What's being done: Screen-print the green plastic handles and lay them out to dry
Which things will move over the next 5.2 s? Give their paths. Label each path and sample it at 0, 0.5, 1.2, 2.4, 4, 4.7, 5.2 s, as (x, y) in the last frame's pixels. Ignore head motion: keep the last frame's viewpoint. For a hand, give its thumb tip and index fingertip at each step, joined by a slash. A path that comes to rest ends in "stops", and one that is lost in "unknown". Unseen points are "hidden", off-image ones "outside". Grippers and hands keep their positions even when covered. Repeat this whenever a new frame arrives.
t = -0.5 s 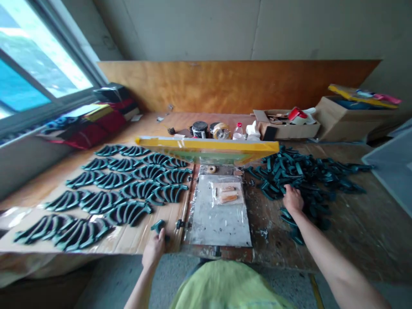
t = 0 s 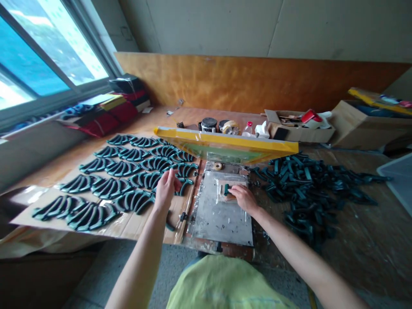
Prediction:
screen-printing frame with yellow edge: (224, 149) (216, 194) (216, 206) (221, 146) (219, 198) (218, 207) (218, 208)
small ink squeegee: (229, 154) (229, 154) (231, 184) hidden (230, 157) (232, 190) (225, 178)
green plastic handle: (229, 190) hidden hidden (227, 188) hidden (159, 221) (159, 221)
left hand: (172, 172)/(178, 175) (173, 180)/(183, 182) (189, 207)/(189, 201) (182, 159)/(189, 158) (176, 177)/(187, 181) (190, 203)/(191, 198) (190, 203)/(189, 196)

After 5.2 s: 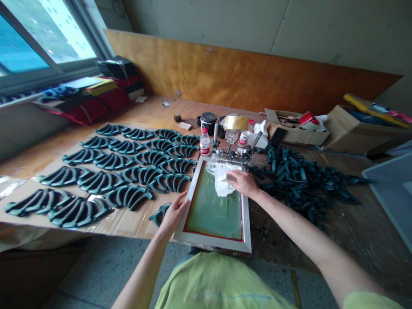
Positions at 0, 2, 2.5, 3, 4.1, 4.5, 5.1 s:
screen-printing frame with yellow edge: (217, 206) (231, 144) (229, 149) (217, 204) (218, 205) (233, 146) (239, 146)
small ink squeegee: (225, 176) hidden hidden (229, 165) (228, 162) hidden hidden
green plastic handle: hidden (239, 187) (228, 188) hidden hidden (228, 188) (186, 208)
left hand: (190, 200)/(188, 193) (159, 207)/(161, 216) (169, 140)/(190, 146) (191, 203)/(186, 195) (185, 198)/(186, 192) (178, 140)/(192, 142) (190, 207)/(192, 212)
right hand: (230, 182)/(225, 175) (245, 191)/(240, 186) (237, 192)/(231, 185) (230, 169)/(228, 163) (230, 168)/(227, 155) (239, 184)/(241, 180) (233, 200)/(230, 196)

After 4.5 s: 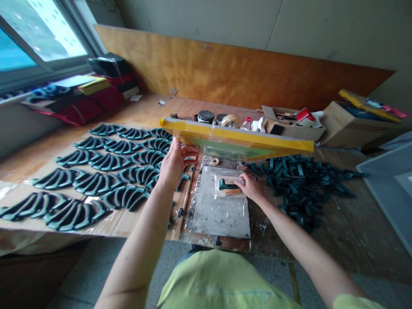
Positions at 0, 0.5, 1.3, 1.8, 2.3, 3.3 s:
screen-printing frame with yellow edge: (232, 143) (237, 143) (237, 143) (237, 143) (222, 190) (216, 201)
small ink squeegee: hidden hidden hidden hidden (230, 152) (222, 185)
green plastic handle: (227, 185) (186, 206) (162, 217) (141, 225) stops
green plastic handle: hidden hidden (255, 178) (224, 184) hidden hidden
left hand: (176, 138)/(190, 140) (190, 205)/(192, 210) unknown
right hand: (238, 181)/(240, 178) (233, 197)/(230, 193) (254, 180)/(253, 176) (227, 188)/(223, 183) (245, 177)/(242, 173) (230, 188)/(223, 187)

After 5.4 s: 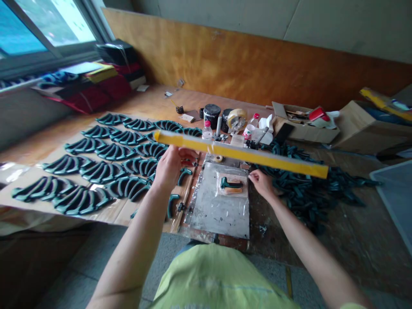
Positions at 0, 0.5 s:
screen-printing frame with yellow edge: (235, 154) (254, 140)
green plastic handle: (230, 184) (211, 189)
left hand: (174, 138)/(191, 145) (204, 193)/(208, 199)
right hand: (250, 176)/(250, 174) (219, 197)/(215, 194)

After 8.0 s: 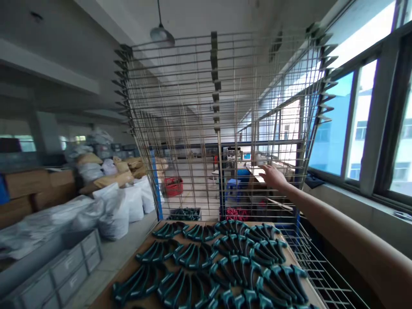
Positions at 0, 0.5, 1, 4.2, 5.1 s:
hinged wire rack shelf: (222, 133) (222, 129) (207, 184) (269, 292) (225, 304)
right hand: (259, 173)/(257, 165) (236, 131)/(243, 121) (265, 175)/(289, 185) outside outside

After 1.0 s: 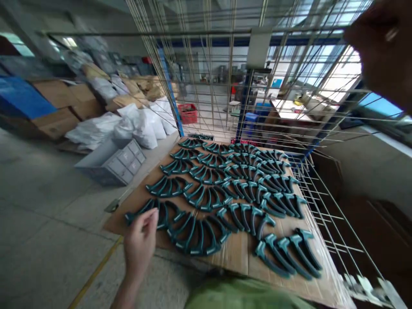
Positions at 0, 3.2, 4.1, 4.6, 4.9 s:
hinged wire rack shelf: (248, 73) (284, 176) (244, 179) (230, 188) (230, 188)
right hand: (363, 41)/(369, 84) (304, 200)/(299, 202) (293, 240)/(286, 236) (267, 262)/(263, 264) (268, 263)/(262, 262)

